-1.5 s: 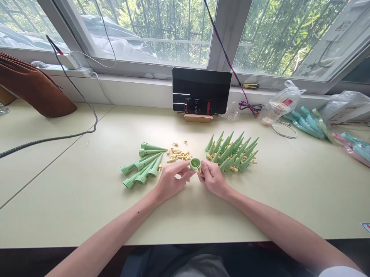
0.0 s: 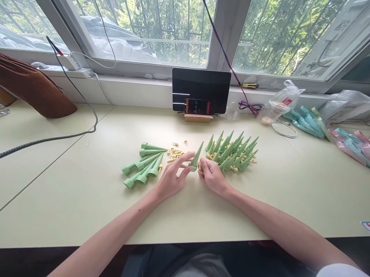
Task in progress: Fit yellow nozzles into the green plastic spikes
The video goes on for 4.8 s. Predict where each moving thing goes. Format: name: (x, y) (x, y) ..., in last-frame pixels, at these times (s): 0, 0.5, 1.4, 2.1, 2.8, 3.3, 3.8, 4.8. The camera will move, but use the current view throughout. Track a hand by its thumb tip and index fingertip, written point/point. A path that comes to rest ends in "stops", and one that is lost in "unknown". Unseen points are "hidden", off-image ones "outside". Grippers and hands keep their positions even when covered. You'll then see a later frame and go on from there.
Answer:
green plastic spike: (197, 158) (197, 158) (195, 161) (195, 166) (196, 171) (195, 169) (193, 165) (191, 166)
left hand: (192, 168)/(196, 154) (192, 167)/(197, 158) (192, 164)/(193, 156) (192, 166)/(193, 161) (193, 171)/(195, 157) (193, 171)/(196, 158) (193, 166)/(195, 152) (193, 165)/(196, 158)
right hand: (201, 158)/(204, 172) (201, 158)/(204, 171) (201, 158)/(204, 172) (199, 160)/(203, 173) (199, 159)/(203, 173) (200, 158)/(203, 171) (199, 158)/(199, 170) (194, 164)/(196, 176)

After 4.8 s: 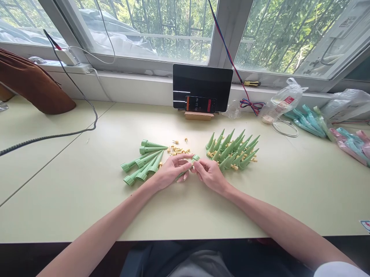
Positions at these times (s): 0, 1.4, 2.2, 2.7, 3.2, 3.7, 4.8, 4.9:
green plastic spike: (191, 164) (192, 163) (189, 166) (189, 166) (190, 165) (188, 164) (181, 167) (181, 168)
yellow nozzle body: hidden hidden (194, 168) (194, 168) (193, 168) (193, 165) (185, 163) (186, 164)
left hand: (193, 163)/(196, 156) (194, 163)/(198, 157) (192, 161)/(197, 155) (192, 161)/(198, 155) (193, 161)/(198, 155) (192, 160)/(195, 152) (183, 163)/(182, 157) (183, 163)/(182, 158)
right hand: (194, 162)/(196, 174) (193, 163)/(196, 176) (196, 160)/(197, 175) (197, 161)/(197, 175) (197, 161)/(197, 175) (196, 160)/(193, 171) (197, 166)/(194, 155) (196, 167)/(193, 155)

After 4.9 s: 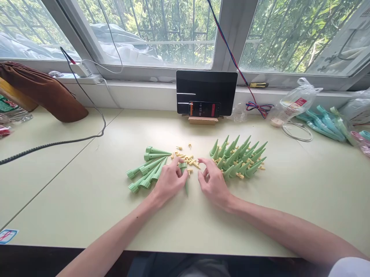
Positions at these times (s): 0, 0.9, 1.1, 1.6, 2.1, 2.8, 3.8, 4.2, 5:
small yellow nozzle plug: hidden hidden hidden hidden (194, 152) (197, 164) stops
left hand: (187, 170)/(186, 165) (183, 154)/(189, 157) (185, 154)/(190, 157) (186, 157)/(185, 161) (191, 154)/(196, 154) (198, 168)/(197, 172) (185, 155)/(183, 165) (194, 167)/(193, 171) (194, 164)/(193, 170)
right hand: (201, 174)/(197, 161) (195, 174)/(198, 180) (192, 179)/(201, 187) (191, 179)/(203, 188) (197, 170)/(197, 169) (198, 170)/(197, 167) (202, 166)/(200, 170) (202, 166)/(198, 169) (200, 167)/(199, 165)

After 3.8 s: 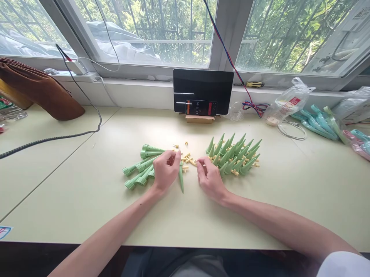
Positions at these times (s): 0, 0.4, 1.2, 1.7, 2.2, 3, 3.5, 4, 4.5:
left hand: (181, 153)/(179, 162) (190, 164)/(189, 168) (189, 161)/(189, 168) (189, 161)/(188, 168) (190, 161)/(187, 170) (190, 162)/(188, 170) (190, 162)/(187, 171) (185, 157)/(182, 162) (186, 162)/(182, 165)

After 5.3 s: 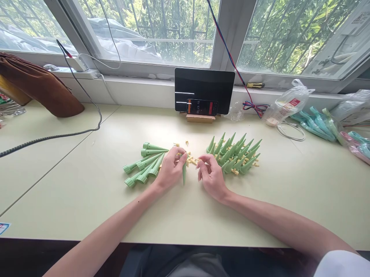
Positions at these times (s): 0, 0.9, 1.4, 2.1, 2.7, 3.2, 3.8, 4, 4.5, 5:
green plastic spike: (184, 170) (182, 170) (180, 170) (185, 162) stops
left hand: (188, 155)/(186, 158) (189, 153)/(186, 156) (190, 155)/(188, 156) (193, 163)/(196, 151) (193, 165)/(196, 152) (193, 165)/(198, 153) stops

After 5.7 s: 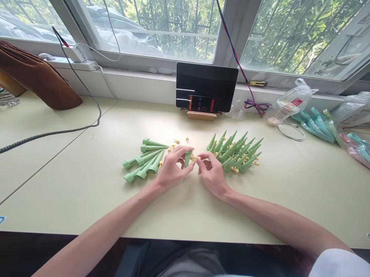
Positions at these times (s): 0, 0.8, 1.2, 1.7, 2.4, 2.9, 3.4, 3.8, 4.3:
right hand: (197, 160)/(198, 160) (198, 160)/(198, 160) (198, 161)/(198, 160) (197, 160)/(197, 161) (197, 158)/(198, 169) (194, 161)/(200, 170) (195, 160)/(199, 169) (194, 161)/(195, 166) (195, 160)/(201, 171)

